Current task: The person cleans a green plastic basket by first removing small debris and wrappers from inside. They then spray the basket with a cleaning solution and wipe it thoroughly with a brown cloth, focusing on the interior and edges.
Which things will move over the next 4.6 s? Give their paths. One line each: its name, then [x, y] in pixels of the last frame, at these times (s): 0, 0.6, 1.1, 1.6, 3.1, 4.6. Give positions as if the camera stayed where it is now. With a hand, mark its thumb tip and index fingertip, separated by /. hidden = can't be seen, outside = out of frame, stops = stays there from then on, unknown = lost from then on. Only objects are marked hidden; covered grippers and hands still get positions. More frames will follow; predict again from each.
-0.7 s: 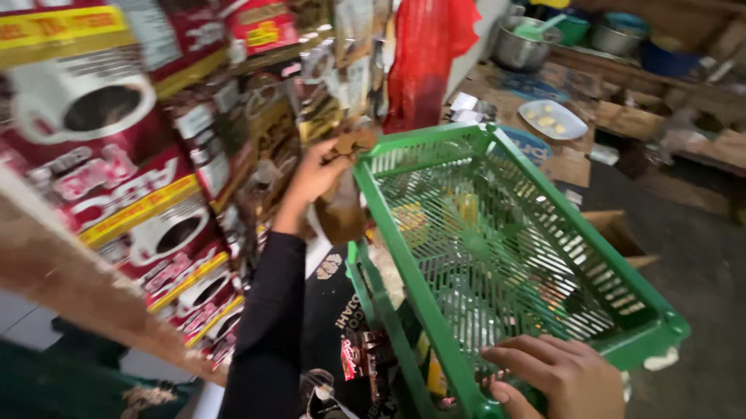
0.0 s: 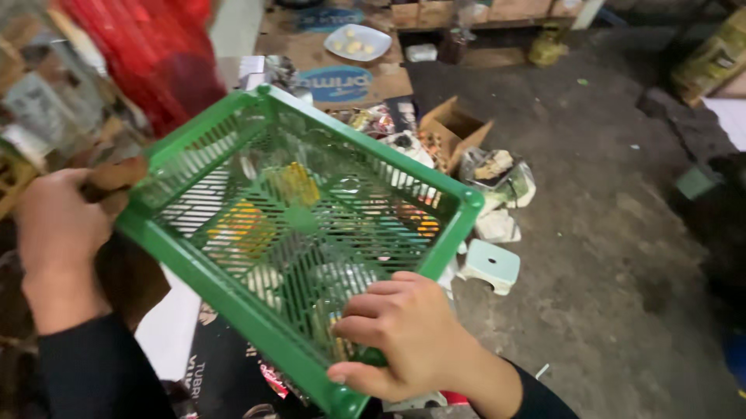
green plastic basket: [297, 227] [287, 229] [326, 230] [327, 232] [348, 224] [328, 218]
brown cloth: [122, 250] [142, 294] hidden hidden [266, 177] [315, 165]
left hand: [125, 201]/[91, 181] [122, 207]/[115, 196] unknown
right hand: [337, 380]/[346, 336] [345, 381]/[377, 349] [346, 380]/[391, 351] [344, 383]/[388, 351] [172, 121]/[110, 78] [251, 152]/[260, 149]

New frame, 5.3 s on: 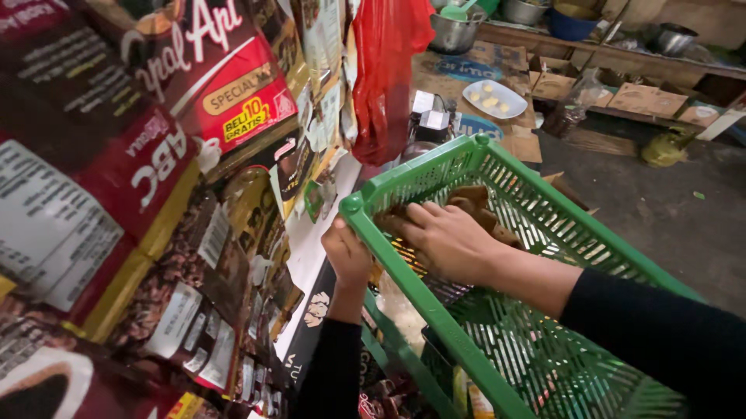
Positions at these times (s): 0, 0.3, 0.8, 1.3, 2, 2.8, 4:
green plastic basket: [525, 308] [519, 307] [506, 302] [507, 301] [494, 285] [524, 307] [510, 297]
brown cloth: [472, 212] [495, 206] [494, 225] [558, 279] [634, 357] [461, 252] [477, 230]
left hand: [340, 216]/[362, 225] [339, 219]/[360, 229] [342, 220]/[360, 223] [349, 222]/[358, 204] [320, 219]/[349, 220] [326, 225]/[355, 235] [329, 218]/[354, 235]
right hand: [416, 253]/[390, 214] [451, 227]/[428, 197] [476, 200]/[476, 184] [514, 232]/[523, 224] [598, 310]/[599, 302] [378, 195]/[380, 182] [499, 198]/[484, 177]

